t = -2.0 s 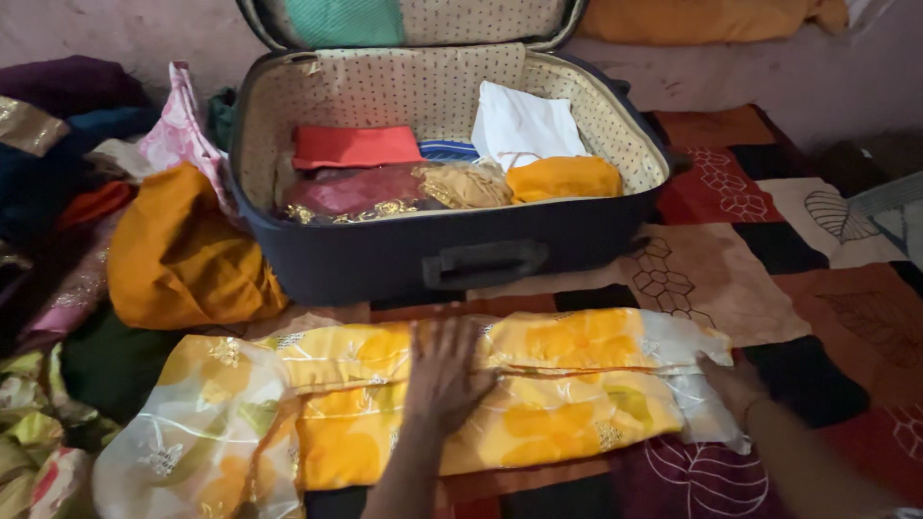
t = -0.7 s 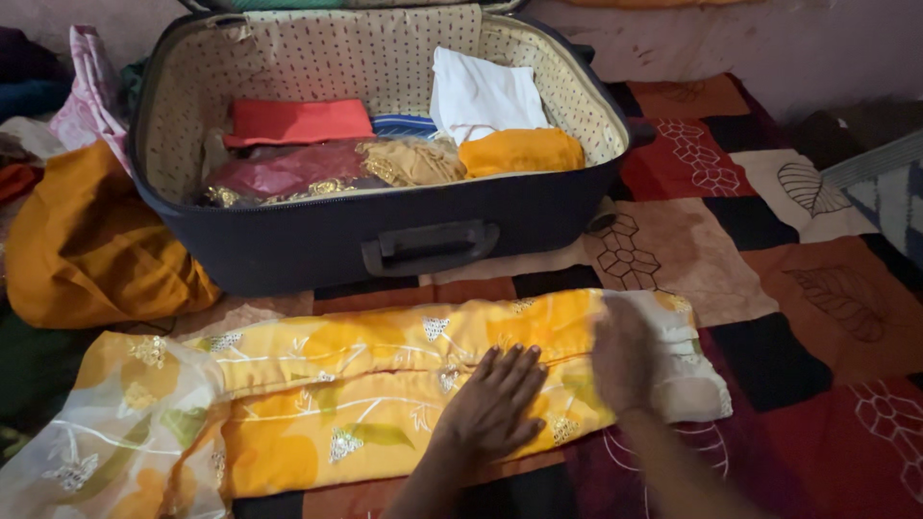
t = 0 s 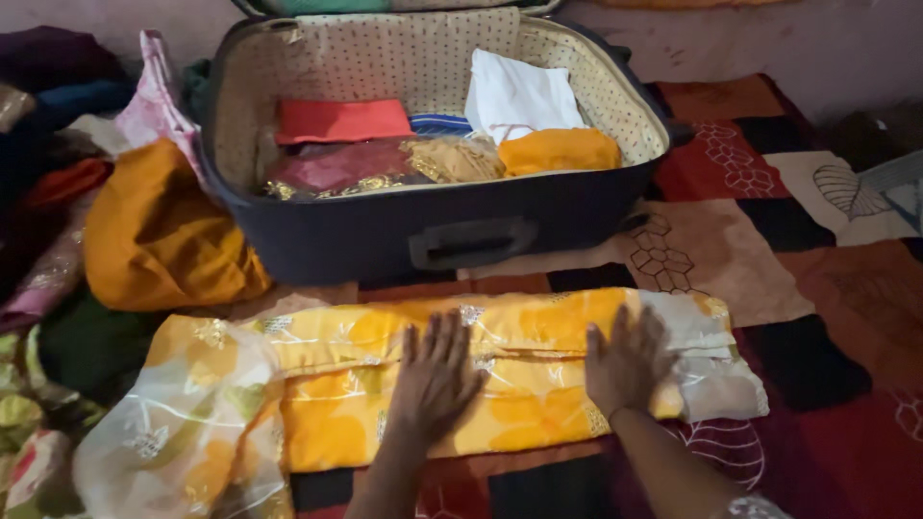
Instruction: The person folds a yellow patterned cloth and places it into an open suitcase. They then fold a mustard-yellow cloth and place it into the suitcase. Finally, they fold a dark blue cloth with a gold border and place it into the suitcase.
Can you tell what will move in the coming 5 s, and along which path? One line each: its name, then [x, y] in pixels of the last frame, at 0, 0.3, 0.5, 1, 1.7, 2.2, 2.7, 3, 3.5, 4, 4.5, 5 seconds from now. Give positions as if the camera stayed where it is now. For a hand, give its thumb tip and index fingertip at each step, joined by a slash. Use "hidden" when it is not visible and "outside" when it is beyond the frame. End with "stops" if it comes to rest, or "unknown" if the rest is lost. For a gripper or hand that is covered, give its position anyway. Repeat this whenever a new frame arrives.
yellow floral patterned cloth: [425, 386] [443, 387] [439, 387] [441, 386] [462, 391] [472, 385] [460, 384] [460, 384] [463, 382] [463, 380] [469, 378] [457, 382]
left hand: [486, 371]/[465, 321] [440, 372]/[418, 322] [399, 380]/[371, 331] [306, 386]/[305, 332] [264, 346]/[278, 364] [283, 333]/[310, 347] [274, 315]/[232, 329] [303, 355]/[276, 319] [283, 350]/[228, 325] [221, 462]/[172, 337] [213, 384]/[190, 383] [199, 374]/[178, 337]
right hand: [590, 326]/[623, 300] [518, 343]/[541, 307] [516, 343]/[537, 309] [514, 339]/[538, 306] [392, 353]/[406, 341] [318, 418]/[337, 378] [356, 374]/[372, 352] [383, 330]/[404, 293] [426, 338]/[466, 309] [424, 325]/[452, 309] [417, 314]/[451, 289] [340, 398]/[360, 355]

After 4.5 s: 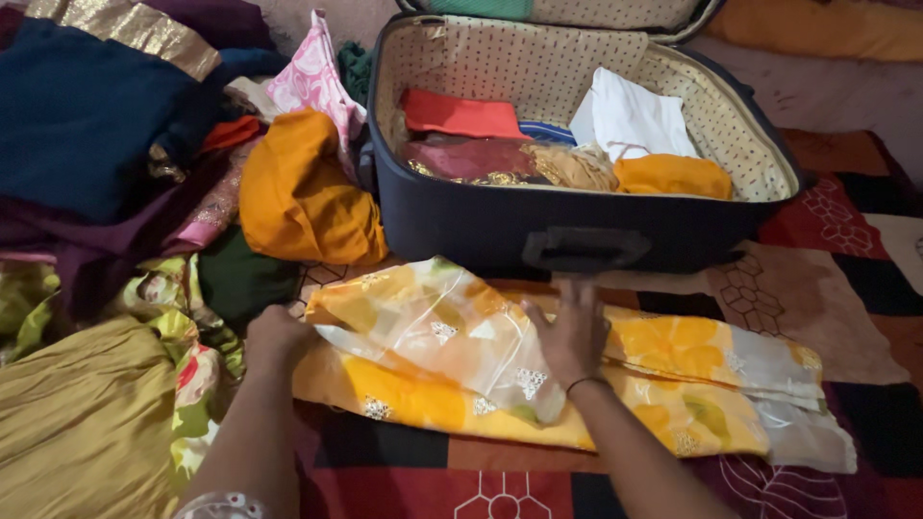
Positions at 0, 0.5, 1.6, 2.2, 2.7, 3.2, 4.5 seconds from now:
left hand: [317, 333]/[294, 328] [324, 320]/[312, 284] [449, 302]/[436, 264] [460, 341]/[442, 297] [480, 326]/[449, 285] [484, 310]/[465, 268] [342, 392]/[336, 314]
right hand: [525, 303]/[558, 285] [447, 366]/[465, 331] [527, 328]/[555, 331] [468, 353]/[485, 315] [529, 330]/[549, 319] [532, 296]/[543, 280] [414, 365]/[437, 322]

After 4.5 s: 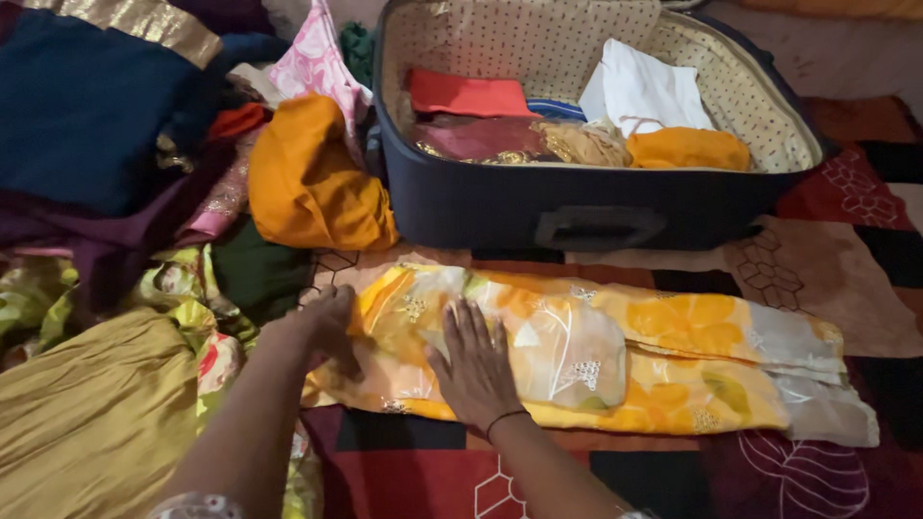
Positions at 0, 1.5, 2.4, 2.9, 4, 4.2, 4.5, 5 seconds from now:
yellow floral patterned cloth: [577, 355] [653, 355] [676, 357] [656, 352] [635, 361] [655, 361] [665, 355] [674, 353]
left hand: [359, 377]/[350, 301] [593, 308]/[580, 298] [560, 318]/[540, 277] [536, 295]/[522, 277] [528, 308]/[517, 274] [591, 309]/[553, 264] [653, 328]/[613, 282] [665, 325]/[651, 290]
right hand: [429, 349]/[451, 306] [604, 297]/[583, 308] [627, 307]/[634, 289] [556, 328]/[568, 293] [515, 318]/[522, 301] [607, 315]/[585, 300] [688, 308]/[635, 316] [668, 322]/[653, 327]

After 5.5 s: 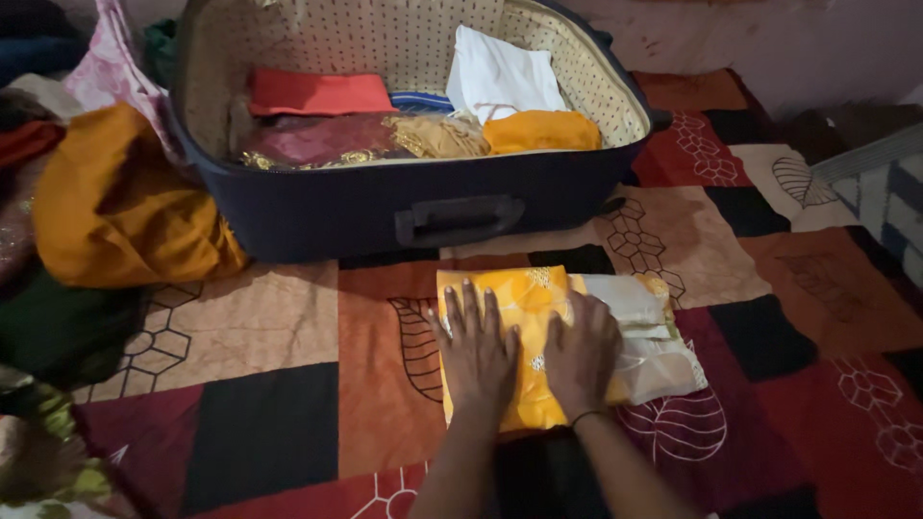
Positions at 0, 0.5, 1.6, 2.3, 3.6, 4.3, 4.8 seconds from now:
yellow floral patterned cloth: [545, 346] [548, 340] [542, 341] [540, 346] [589, 338] [602, 341] [603, 352]
left hand: [515, 327]/[487, 287] [505, 313]/[475, 281] [476, 306]/[444, 299] [536, 317]/[469, 275] [584, 338]/[572, 289] [582, 307]/[518, 295] [588, 311]/[581, 308]
right hand: [550, 317]/[569, 294] [538, 301]/[562, 272] [494, 316]/[517, 283] [555, 277]/[528, 281] [581, 309]/[584, 280] [612, 300]/[624, 297] [637, 320]/[615, 330]

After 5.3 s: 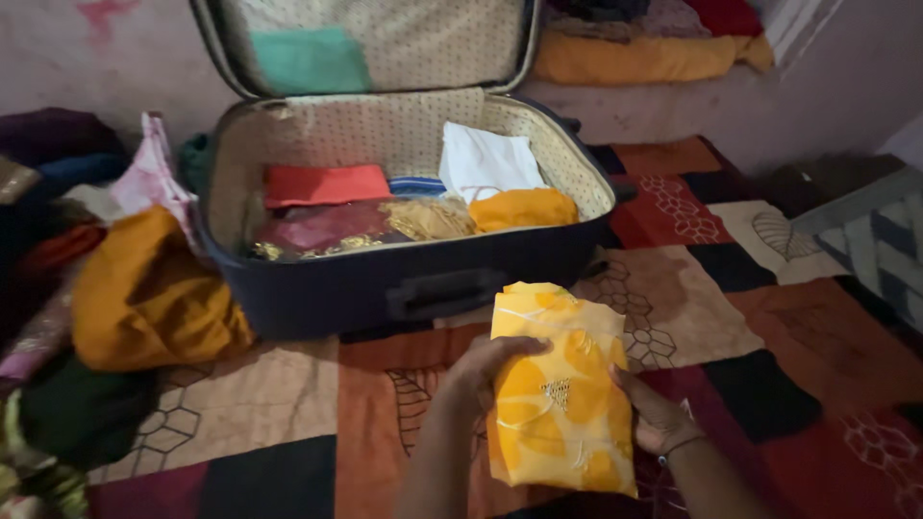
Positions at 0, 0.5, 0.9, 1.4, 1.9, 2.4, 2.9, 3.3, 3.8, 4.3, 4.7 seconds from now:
yellow floral patterned cloth: [560, 392] [490, 347] [463, 322] [489, 184] [537, 171] [544, 196] [526, 212] stops
left hand: [544, 345]/[544, 339] [451, 303]/[467, 301] [410, 279]/[433, 281] [435, 163]/[452, 155] [504, 164]/[504, 161] [523, 181]/[491, 138] [538, 204]/[515, 175] [538, 204]/[514, 176] [534, 209]/[512, 178] [535, 204]/[515, 178] [511, 250]/[508, 184]
right hand: [612, 365]/[588, 368] [547, 326]/[522, 318] [501, 289]/[474, 286] [520, 145]/[497, 147] [550, 142]/[555, 156] [552, 176]/[570, 142] [562, 252]/[553, 202] [572, 241]/[569, 235] [541, 260]/[552, 257] [530, 222]/[529, 183] [522, 238]/[534, 186]

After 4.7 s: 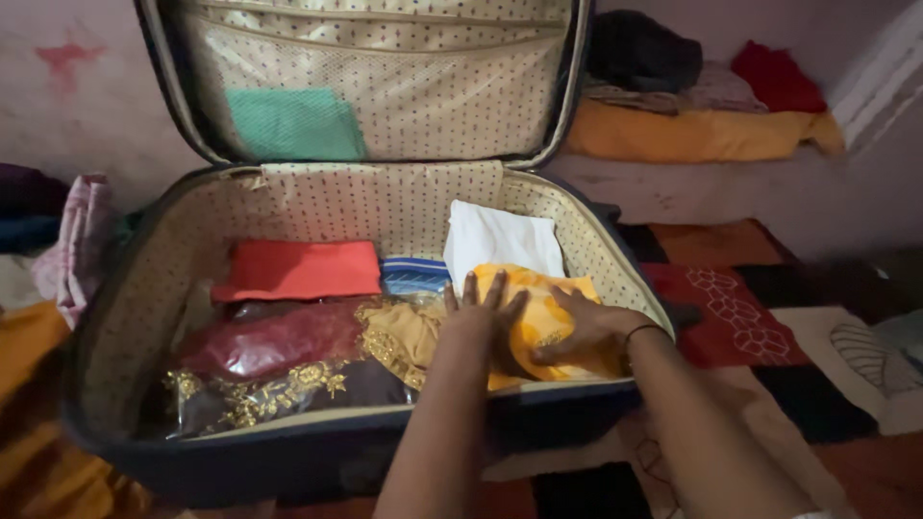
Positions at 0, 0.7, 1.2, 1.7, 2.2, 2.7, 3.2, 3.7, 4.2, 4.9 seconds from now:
yellow floral patterned cloth: [541, 324] [535, 308] [533, 297] [545, 306] stops
left hand: [526, 382]/[526, 289] [474, 326]/[473, 288] [454, 322]/[434, 312] [395, 346]/[361, 327] [321, 368]/[265, 336] [257, 400]/[224, 370] [249, 406]/[243, 409] [223, 415]/[216, 414] [200, 406]/[181, 369] [95, 447]/[73, 409]
right hand: [541, 363]/[559, 286] [522, 365]/[547, 282] [509, 353]/[539, 277] [473, 373]/[490, 349] [342, 374]/[360, 360] [326, 383]/[353, 370] [284, 394]/[304, 374] [281, 393]/[307, 371] [262, 394]/[356, 303] [271, 379]/[305, 361]

